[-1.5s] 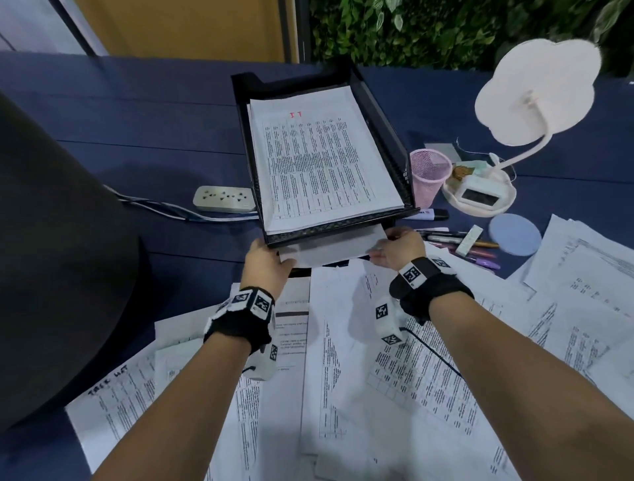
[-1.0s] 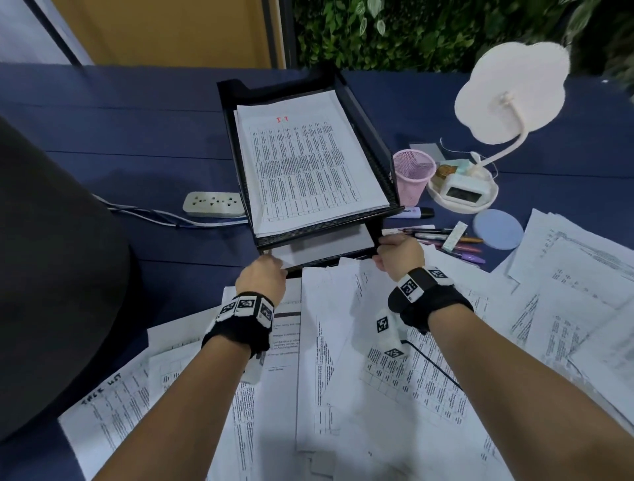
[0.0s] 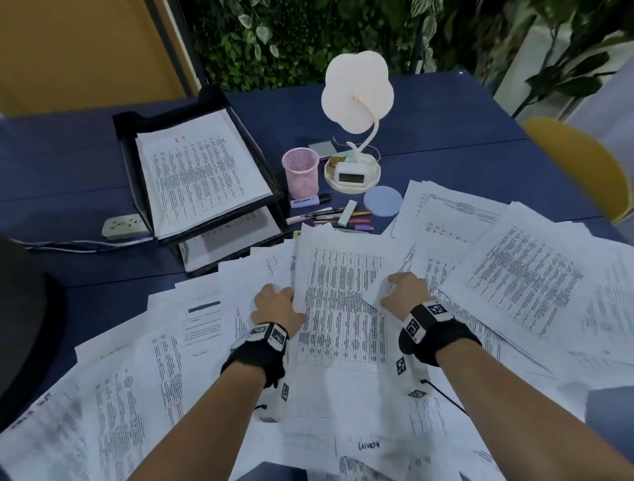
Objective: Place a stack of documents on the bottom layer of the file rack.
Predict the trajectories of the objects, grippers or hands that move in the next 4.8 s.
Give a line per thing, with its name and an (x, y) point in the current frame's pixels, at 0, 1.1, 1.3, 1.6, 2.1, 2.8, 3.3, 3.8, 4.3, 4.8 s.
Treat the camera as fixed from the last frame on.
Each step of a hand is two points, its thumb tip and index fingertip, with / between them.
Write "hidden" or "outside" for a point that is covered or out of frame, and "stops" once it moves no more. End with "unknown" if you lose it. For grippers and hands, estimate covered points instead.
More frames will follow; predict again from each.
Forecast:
stack of printed documents: (342, 307) (318, 253) (316, 215) (314, 157) (319, 157) (323, 220) (300, 204) (289, 291) (258, 280) (236, 255)
left hand: (305, 315)/(291, 302) (269, 250)/(270, 243) (252, 223)/(248, 204) (234, 182)/(224, 162) (284, 201)/(263, 178) (282, 237)/(273, 224) (271, 237)/(265, 222) (262, 304)/(252, 299) (225, 302)/(223, 308) (207, 292)/(203, 284)
right hand: (388, 298)/(387, 282) (367, 275)/(396, 256) (364, 222)/(375, 206) (360, 189)/(366, 178) (365, 195)/(368, 179) (371, 232)/(364, 204) (364, 249)/(361, 245) (352, 293)/(349, 292) (315, 278)/(312, 276) (275, 250)/(272, 239)

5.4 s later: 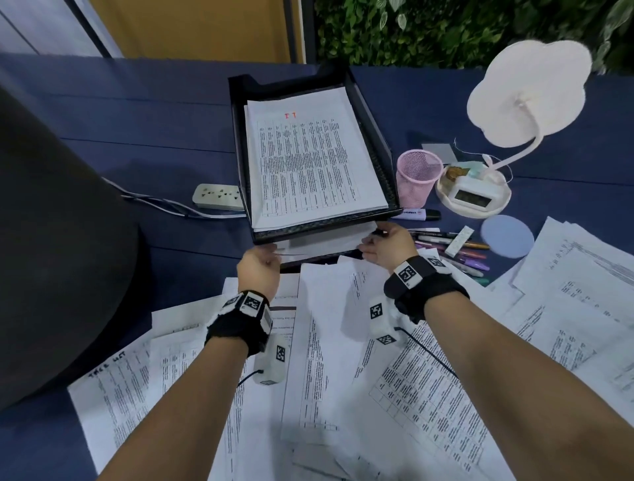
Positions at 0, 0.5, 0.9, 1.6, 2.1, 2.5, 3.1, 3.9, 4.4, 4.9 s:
stack of printed documents: (421, 377) (421, 377) (421, 377) (448, 377) (444, 373) (445, 370) (445, 358) (440, 262) (474, 227) (430, 261)
left hand: (272, 256)/(274, 248) (314, 293)/(313, 282) (371, 326)/(349, 305) (390, 302)/(375, 279) (398, 319)/(375, 286) (397, 304)/(390, 289) (406, 311)/(380, 281) (382, 229)/(335, 187) (375, 209)/(349, 176) (371, 256)/(320, 226)
right hand: (376, 238)/(373, 224) (430, 283)/(422, 275) (475, 339)/(477, 327) (475, 358)/(482, 325) (489, 345)/(504, 314) (504, 324)/(502, 300) (467, 273)/(468, 272) (475, 253)/(477, 240) (516, 215)/(525, 196) (468, 265)/(473, 235)

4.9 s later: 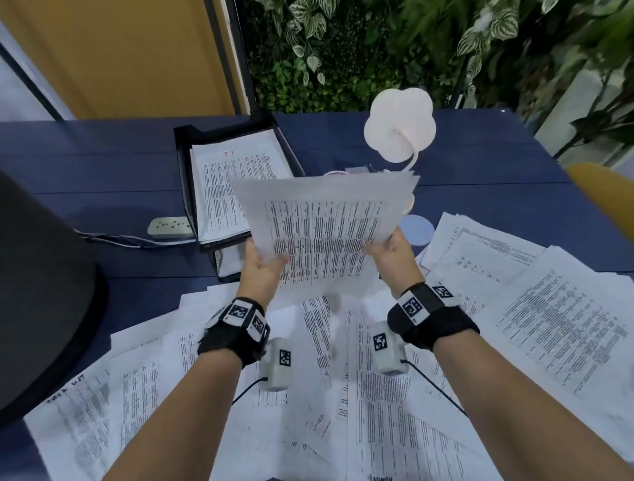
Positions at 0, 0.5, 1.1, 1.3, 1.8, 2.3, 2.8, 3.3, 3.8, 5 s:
stack of printed documents: (323, 236) (326, 232) (310, 218) (320, 229) (319, 270) (318, 257) (323, 214) (314, 264) (297, 307) (264, 253)
left hand: (290, 245)/(253, 230) (283, 240)/(278, 226) (248, 242)/(246, 227) (228, 244)/(227, 235) (258, 269)/(254, 263) (252, 244)/(224, 223) (278, 264)/(273, 252) (284, 298)/(278, 289) (272, 336)/(268, 327) (229, 258)/(220, 251)
right hand: (363, 243)/(366, 222) (367, 247)/(367, 243) (388, 246)/(391, 230) (405, 238)/(408, 225) (395, 243)/(404, 235) (377, 235)/(371, 236) (369, 264)/(361, 244) (367, 295)/(360, 286) (351, 319)/(349, 312) (303, 243)/(300, 237)

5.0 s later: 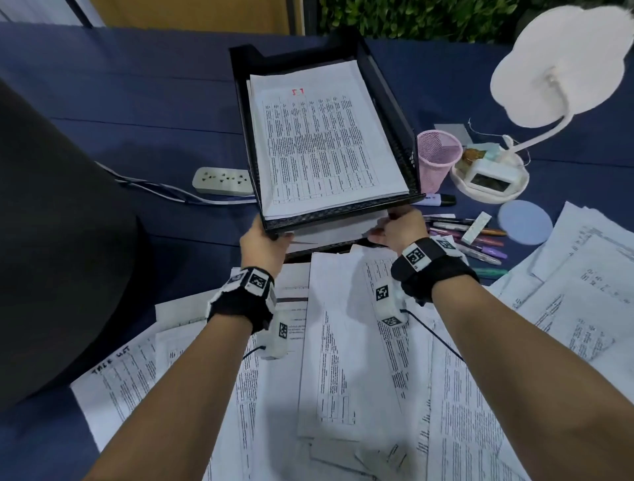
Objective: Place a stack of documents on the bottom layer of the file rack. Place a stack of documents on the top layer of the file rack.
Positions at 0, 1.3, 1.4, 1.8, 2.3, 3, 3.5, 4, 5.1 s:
stack of printed documents: outside outside outside outside (628, 347) (516, 346) (530, 353) (556, 356) (551, 354)
left hand: (291, 234)/(281, 223) (423, 346)/(411, 308) (435, 351)/(418, 308) (456, 389)/(439, 315) (459, 365)/(435, 308) (472, 360)/(452, 327) (459, 356)/(460, 328) (497, 375)/(498, 336) (504, 391)/(483, 339)
right hand: (381, 223)/(378, 216) (547, 366)/(562, 342) (555, 368)/(582, 350) (596, 369)/(617, 359) (568, 357)/(569, 369) (573, 373)/(579, 366) (629, 395)/outside outside (631, 414)/outside

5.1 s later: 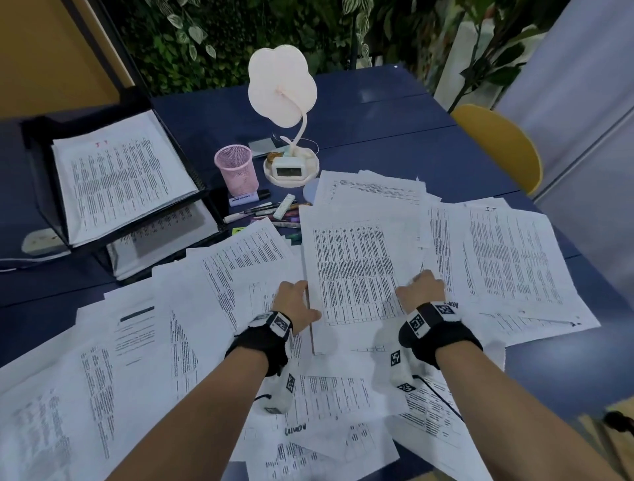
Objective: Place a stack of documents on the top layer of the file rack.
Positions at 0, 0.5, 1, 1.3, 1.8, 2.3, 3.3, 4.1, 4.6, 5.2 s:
stack of printed documents: (357, 275) (347, 273) (348, 274) (345, 261) (326, 213) (310, 195) (293, 185) (156, 156) (115, 158) (113, 170)
left hand: (320, 311)/(304, 282) (299, 287)/(283, 274) (295, 312)/(298, 314) (304, 281)/(286, 270) (276, 233)/(273, 218) (258, 214)/(247, 194) (251, 203)/(243, 190) (147, 255)/(133, 239) (76, 222)/(60, 193) (86, 225)/(88, 233)
right hand: (406, 291)/(418, 283) (391, 293)/(399, 287) (400, 281)/(403, 282) (396, 277)/(396, 272) (375, 235)/(369, 222) (359, 207)/(364, 188) (343, 229)/(339, 218) (238, 211)/(229, 205) (190, 180)/(181, 176) (191, 181)/(194, 180)

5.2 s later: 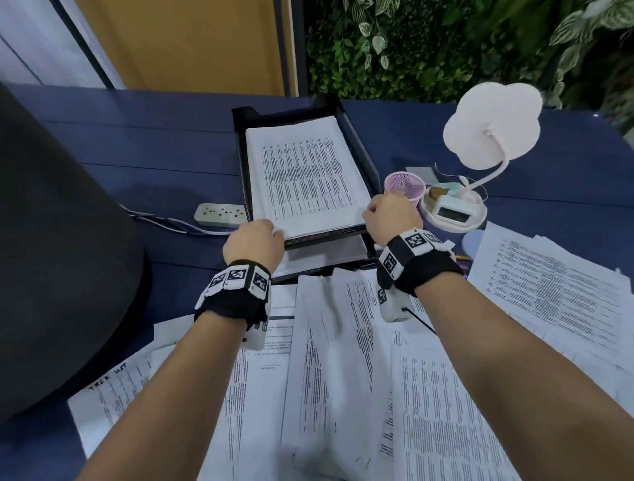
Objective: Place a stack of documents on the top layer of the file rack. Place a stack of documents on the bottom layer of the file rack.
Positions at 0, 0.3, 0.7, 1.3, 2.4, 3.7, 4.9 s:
stack of documents marked Admin: (446, 417) (446, 417) (446, 417) (448, 452) (473, 447) (505, 293) (342, 353)
left hand: (275, 226)/(269, 231) (293, 245)/(286, 242) (367, 308)/(362, 288) (398, 341)/(375, 310) (433, 304)/(422, 290) (428, 280)/(412, 253) (300, 351)/(284, 341)
right hand: (376, 208)/(374, 206) (402, 251)/(398, 244) (471, 335)/(469, 327) (505, 390)/(524, 368) (514, 360)/(514, 350) (546, 308)/(563, 288) (427, 453)/(432, 367)

